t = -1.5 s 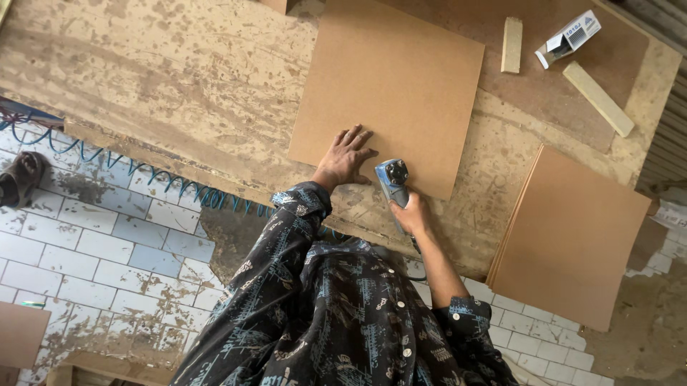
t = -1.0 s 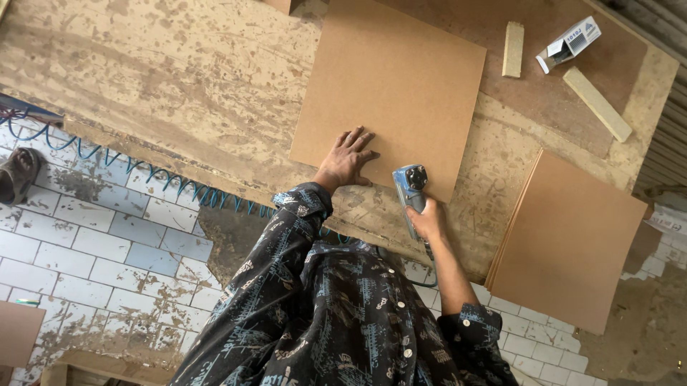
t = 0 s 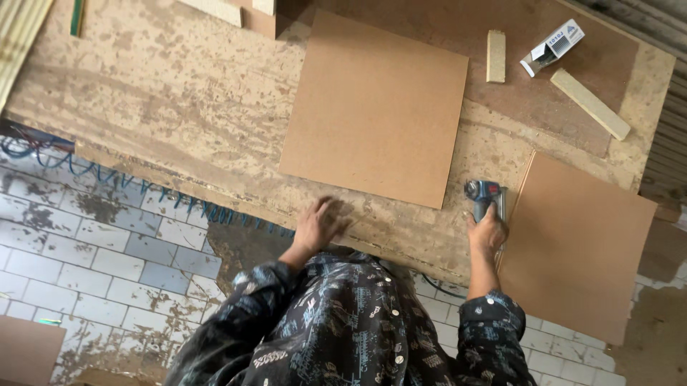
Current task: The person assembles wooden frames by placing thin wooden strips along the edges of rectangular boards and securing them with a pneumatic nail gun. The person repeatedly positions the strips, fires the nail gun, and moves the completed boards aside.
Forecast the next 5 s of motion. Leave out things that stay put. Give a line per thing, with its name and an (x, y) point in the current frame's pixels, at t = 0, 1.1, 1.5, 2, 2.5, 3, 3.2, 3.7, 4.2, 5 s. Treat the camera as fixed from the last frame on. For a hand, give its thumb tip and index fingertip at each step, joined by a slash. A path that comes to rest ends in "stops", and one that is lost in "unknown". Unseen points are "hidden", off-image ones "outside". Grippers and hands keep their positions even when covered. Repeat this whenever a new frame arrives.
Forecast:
square brown board: (376, 109) (401, 119) (408, 115) (403, 98) (403, 83) (381, 128) stops
long pale wooden strip: (590, 104) (590, 104) (590, 104) (558, 132) (352, 215) (356, 207) (358, 205) (361, 197) hidden hidden
left hand: (347, 223)/(335, 198) (315, 121)/(308, 106) (356, 184)/(336, 178) (379, 174)/(377, 180) (334, 136)/(335, 145) (296, 196)/(282, 200) (306, 207)/(286, 175) (315, 209)/(297, 181) stops
right hand: (469, 211)/(494, 199) (470, 212)/(467, 202) (575, 153)/(596, 139) (613, 143)/(644, 131) (405, 229)/(413, 207) (418, 236)/(429, 233) (412, 234)/(434, 213) (416, 230)/(436, 211) (419, 229)/(438, 216) (419, 225)/(438, 211)

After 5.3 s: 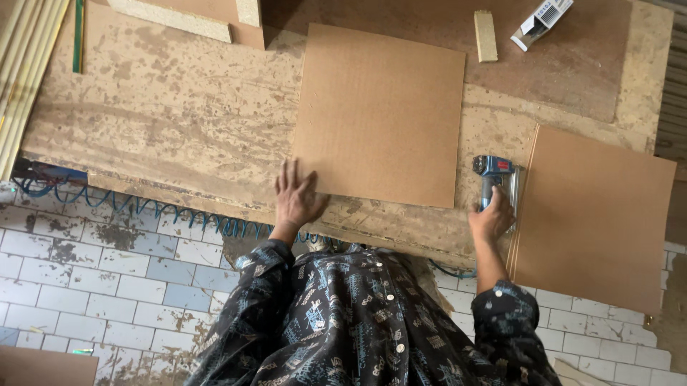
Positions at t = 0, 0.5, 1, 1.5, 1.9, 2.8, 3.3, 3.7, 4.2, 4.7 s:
blue pneumatic nail gun: (496, 184) (426, 210) (398, 215) (426, 213) (513, 183) (506, 169) stops
square brown board: (380, 115) (372, 119) (368, 123) (369, 127) (381, 117) (376, 126) (366, 69) stops
stack of brown boards: (593, 219) (593, 219) (593, 219) (593, 219) (593, 219) (593, 219) (593, 219) (593, 219) (526, 206) (555, 232)
left hand: (328, 199)/(316, 173) (354, 209)/(357, 182) (353, 213)/(356, 186) (357, 217)/(359, 189) (352, 217)/(347, 207) (297, 141)/(285, 135) (389, 220)/(388, 196) (482, 263)/(497, 238) (581, 238)/(592, 213) (616, 199)/(621, 177)
right hand: (476, 203)/(496, 186) (418, 230)/(421, 223) (397, 235)/(400, 222) (424, 229)/(435, 218) (460, 187)/(492, 174) (430, 225)/(423, 215) (471, 310)/(467, 302) (545, 373)/(539, 365) (543, 293)/(534, 273) (573, 260)/(554, 251)

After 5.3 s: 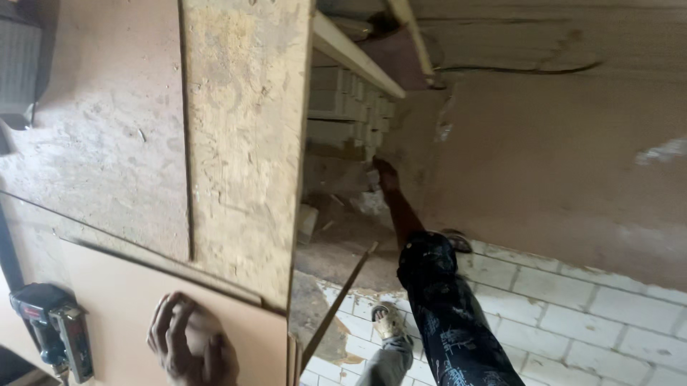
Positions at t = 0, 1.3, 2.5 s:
left hand: (217, 323)/(191, 297) (226, 324)/(198, 301) (227, 345)/(200, 314)
right hand: (374, 156)/(376, 153) (359, 153)/(376, 147) (408, 266)/(422, 246)

